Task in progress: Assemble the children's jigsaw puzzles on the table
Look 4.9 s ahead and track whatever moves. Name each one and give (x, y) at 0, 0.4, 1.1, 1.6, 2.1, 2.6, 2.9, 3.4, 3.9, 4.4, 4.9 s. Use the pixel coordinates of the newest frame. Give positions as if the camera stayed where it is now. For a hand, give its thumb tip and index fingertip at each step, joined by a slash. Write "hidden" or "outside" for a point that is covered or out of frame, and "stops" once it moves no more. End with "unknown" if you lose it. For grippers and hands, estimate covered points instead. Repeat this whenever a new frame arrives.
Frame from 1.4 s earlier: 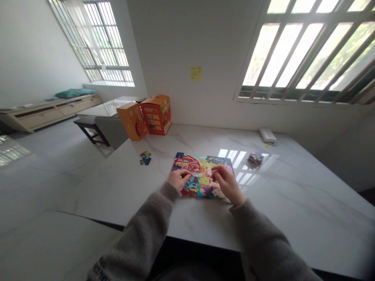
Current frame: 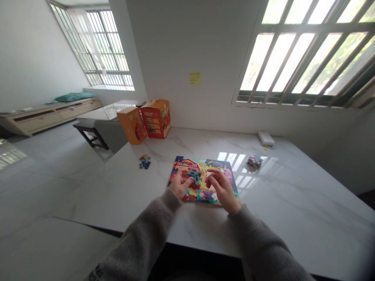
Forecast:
teal patterned puzzle piece: (195, 176) (193, 175) (196, 180) (194, 182) (193, 183) (180, 173) (180, 173) (185, 166) (169, 186) (180, 170) (182, 164)
left hand: (195, 178)/(190, 174) (193, 176)/(189, 171) (195, 179)/(192, 179) (194, 184)/(190, 184) (193, 185)/(189, 184) (177, 175)/(175, 180) (179, 175)/(176, 181) (165, 174)/(168, 174) (165, 178)/(169, 178) (165, 177)/(170, 177) (167, 179)/(172, 176)
right hand: (211, 177)/(208, 172) (233, 168)/(231, 164) (247, 167)/(246, 163) (198, 182)/(197, 177) (195, 177)/(194, 174) (194, 176)/(191, 172) (186, 181)/(181, 174) (185, 169)/(184, 165) (173, 195)/(173, 189) (182, 178)/(182, 174) (182, 168)/(181, 159)

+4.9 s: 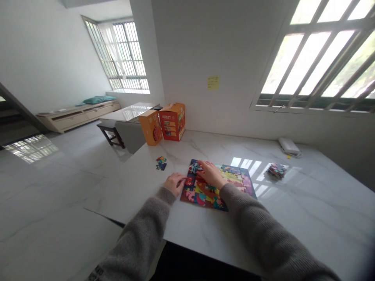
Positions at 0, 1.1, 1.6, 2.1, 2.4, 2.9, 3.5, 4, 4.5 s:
teal patterned puzzle piece: (198, 168) (195, 180) (192, 181) (193, 179) (195, 179) (196, 177) (209, 177) stops
dark blue puzzle piece: (161, 166) (161, 166) (161, 166) (161, 166) (161, 166) (161, 166) (161, 166) (163, 166) (182, 176)
left hand: (183, 181)/(188, 180) (193, 180)/(190, 177) (190, 178)/(190, 179) (192, 180)/(191, 176) (192, 179)/(190, 174) (189, 177)/(188, 173) (179, 174)/(181, 173) (164, 169)/(159, 164) (167, 168)/(170, 165)
right hand: (198, 172)/(197, 163) (196, 188)/(195, 175) (197, 190)/(195, 187) (200, 188)/(197, 183) (202, 186)/(199, 183) (204, 187)/(202, 183) (216, 180)/(214, 177) (218, 181)/(214, 174) (216, 183)/(210, 177)

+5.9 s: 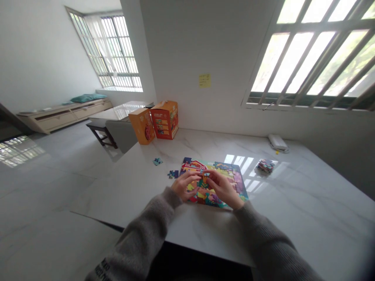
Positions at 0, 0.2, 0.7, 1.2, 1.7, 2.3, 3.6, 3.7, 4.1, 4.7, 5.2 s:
orange and green puzzle piece: (204, 179) (204, 180) (203, 192) (204, 197) (205, 198) (201, 198) stops
red and teal puzzle piece: (193, 197) (193, 197) (193, 197) (193, 197) (194, 199) (186, 196) (158, 192) stops
left hand: (198, 188)/(203, 180) (199, 189)/(202, 178) (200, 200)/(201, 190) (199, 204)/(202, 195) (199, 204)/(202, 197) (189, 201)/(194, 195) (159, 197)/(163, 190) (158, 195)/(162, 189) (196, 206)/(197, 196) (200, 205)/(202, 197) (200, 204)/(202, 198)
right hand: (206, 179)/(203, 173) (208, 179)/(205, 175) (207, 188)/(206, 187) (209, 203)/(204, 196) (212, 206)/(206, 205) (211, 207)/(203, 201) (212, 207)/(204, 202) (211, 207)/(204, 202) (211, 207)/(205, 203) (214, 207)/(204, 200) (213, 208)/(202, 201)

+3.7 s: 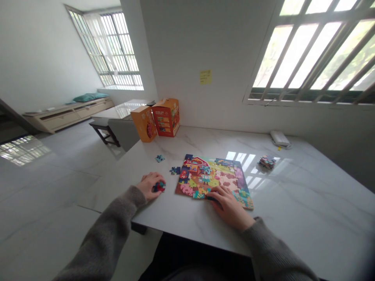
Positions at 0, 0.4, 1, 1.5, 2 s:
left hand: (160, 190)/(164, 185) (198, 201)/(198, 191) (201, 200)/(203, 192) (201, 199)/(204, 193) (172, 174)/(173, 168)

